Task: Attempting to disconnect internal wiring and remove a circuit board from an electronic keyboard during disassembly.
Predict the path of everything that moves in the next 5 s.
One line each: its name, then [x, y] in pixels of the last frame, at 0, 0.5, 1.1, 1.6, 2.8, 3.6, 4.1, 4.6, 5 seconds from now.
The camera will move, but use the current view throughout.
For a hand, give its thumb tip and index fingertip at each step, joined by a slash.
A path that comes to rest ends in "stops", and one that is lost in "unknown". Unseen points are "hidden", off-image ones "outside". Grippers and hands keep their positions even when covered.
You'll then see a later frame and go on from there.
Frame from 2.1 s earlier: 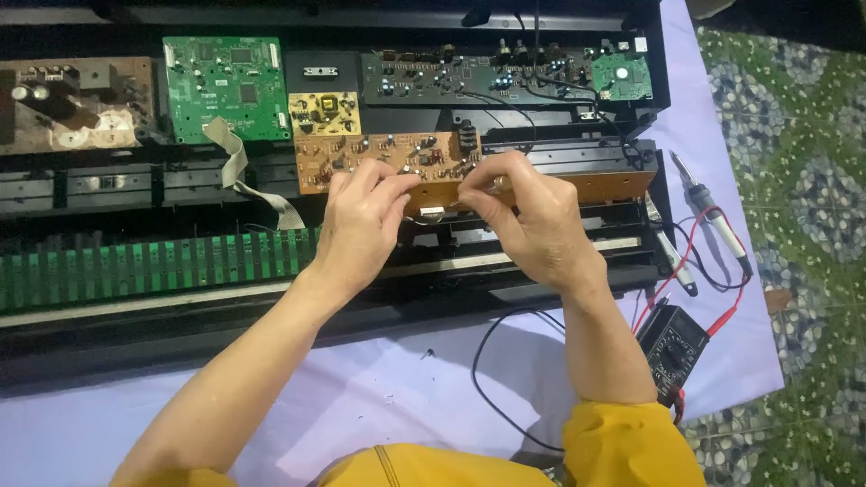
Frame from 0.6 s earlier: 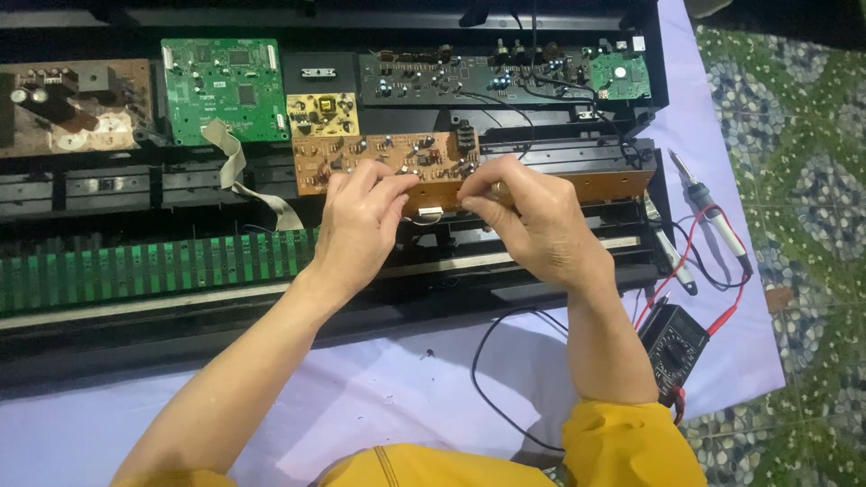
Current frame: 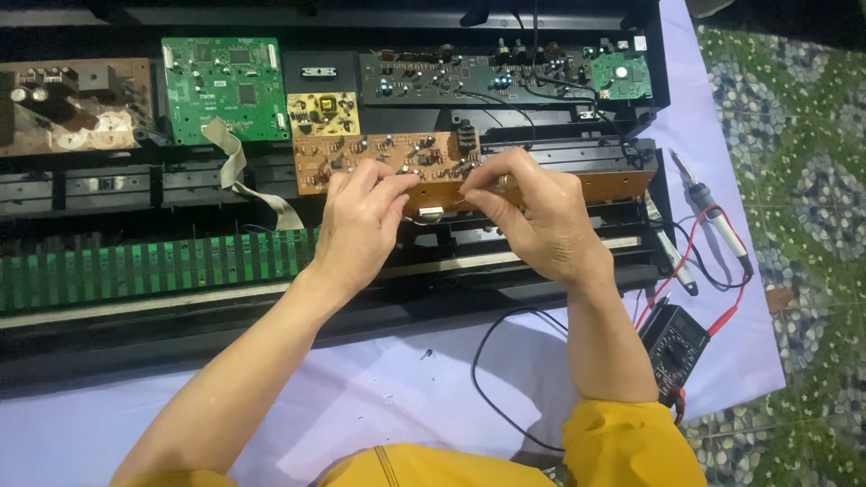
right hand: [468, 193]/[466, 184] [472, 189]/[471, 180] [485, 189]/[484, 179] [477, 183]/[479, 176] [467, 189]/[469, 184] [475, 177]/[486, 169] [470, 180]/[480, 172] [472, 191]/[469, 181] [474, 184]/[478, 178]

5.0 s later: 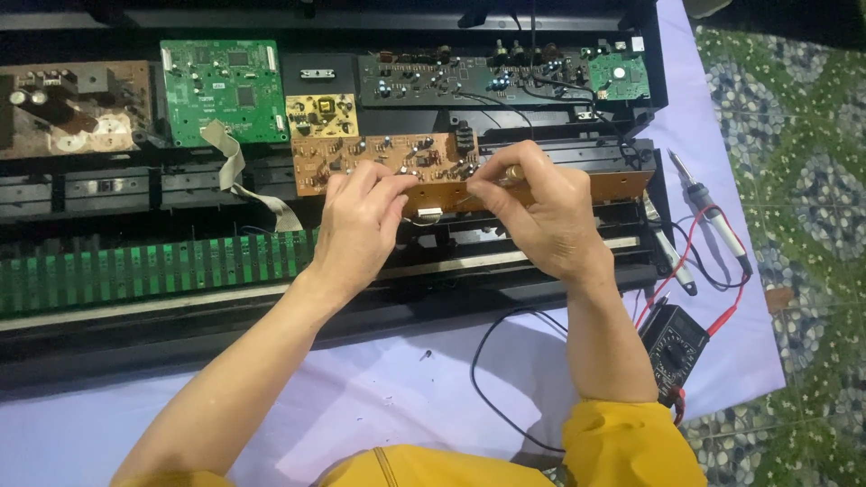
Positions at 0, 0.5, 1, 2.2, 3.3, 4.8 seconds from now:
small screwdriver with clear handle: [483, 188] [481, 191] [479, 189] [470, 197] [477, 191] [482, 169]
right hand: [472, 184]/[477, 179] [471, 188]/[473, 181] [470, 188]/[474, 181] [462, 197]/[459, 187] [467, 188]/[472, 182] [474, 146]/[478, 142]

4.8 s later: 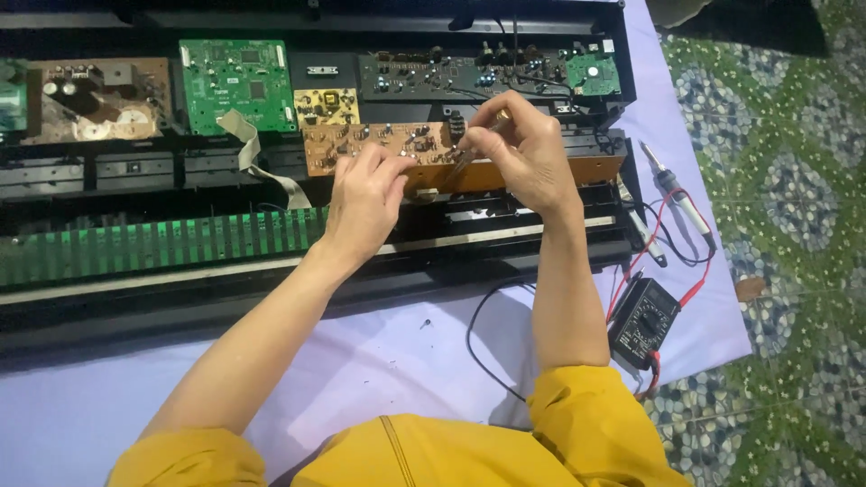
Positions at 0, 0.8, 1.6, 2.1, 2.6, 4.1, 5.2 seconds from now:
right hand: [464, 129]/[467, 126] [482, 127]/[482, 123] [460, 137]/[461, 132] [470, 131]/[473, 127] [464, 135]/[469, 128] [451, 145]/[455, 136] [452, 151]/[451, 141]

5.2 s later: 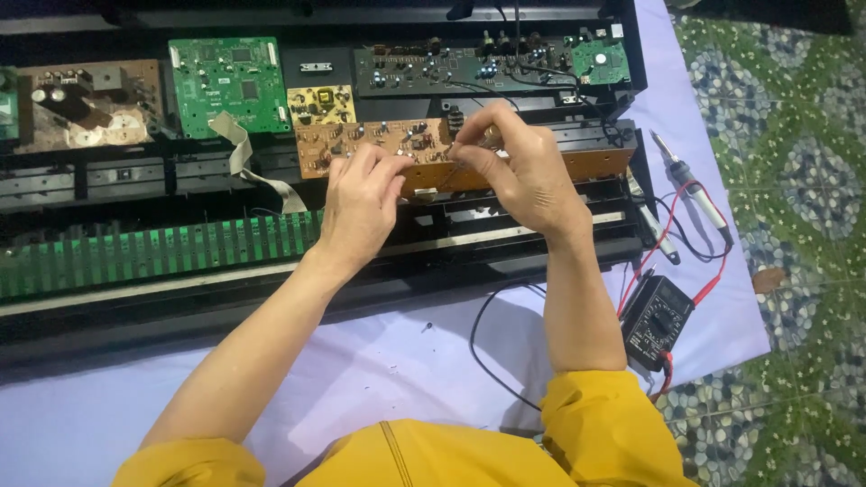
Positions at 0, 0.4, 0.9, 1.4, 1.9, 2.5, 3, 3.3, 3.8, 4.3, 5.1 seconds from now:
right hand: [455, 148]/[454, 138] [455, 148]/[457, 134] [466, 138]/[470, 129] [460, 144]/[462, 135] [468, 151]/[460, 142] [462, 140]/[463, 130] [456, 137]/[458, 128] [456, 138]/[458, 129] [445, 143]/[458, 132] [455, 138]/[465, 130] [461, 133]/[472, 124]

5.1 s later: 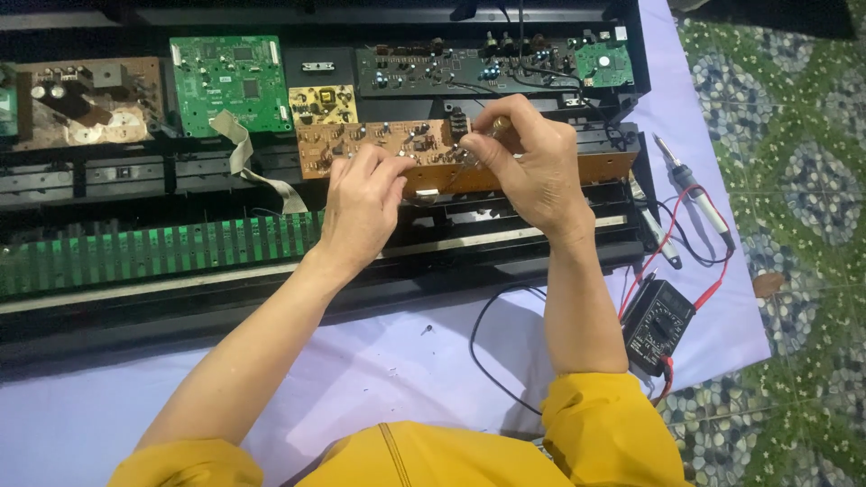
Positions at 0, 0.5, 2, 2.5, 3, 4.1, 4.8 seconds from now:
right hand: [464, 135]/[475, 126] [465, 138]/[470, 128] [478, 140]/[477, 135] [479, 138]/[480, 128] [474, 143]/[477, 134] [480, 139]/[480, 132] [481, 144]/[477, 138]

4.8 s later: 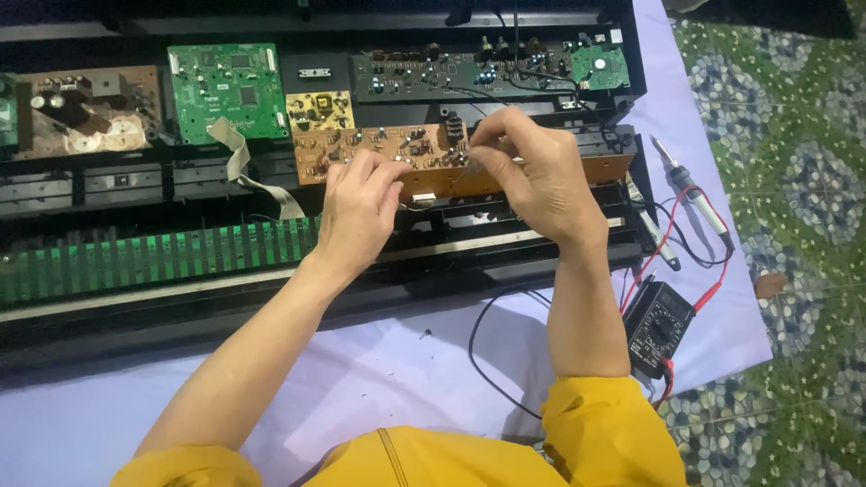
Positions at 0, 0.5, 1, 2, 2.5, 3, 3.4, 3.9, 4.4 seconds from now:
small screwdriver with clear handle: [476, 160] [477, 154] [486, 140] [469, 153] [467, 164] [463, 161] [475, 153] [471, 154] [464, 153]
right hand: [475, 148]/[470, 142] [473, 144]/[471, 133] [477, 130]/[481, 113] [459, 145]/[463, 124] [460, 159]/[453, 150] [454, 155]/[458, 143] [467, 141]/[476, 128] [460, 145]/[469, 130] [452, 142]/[464, 128]

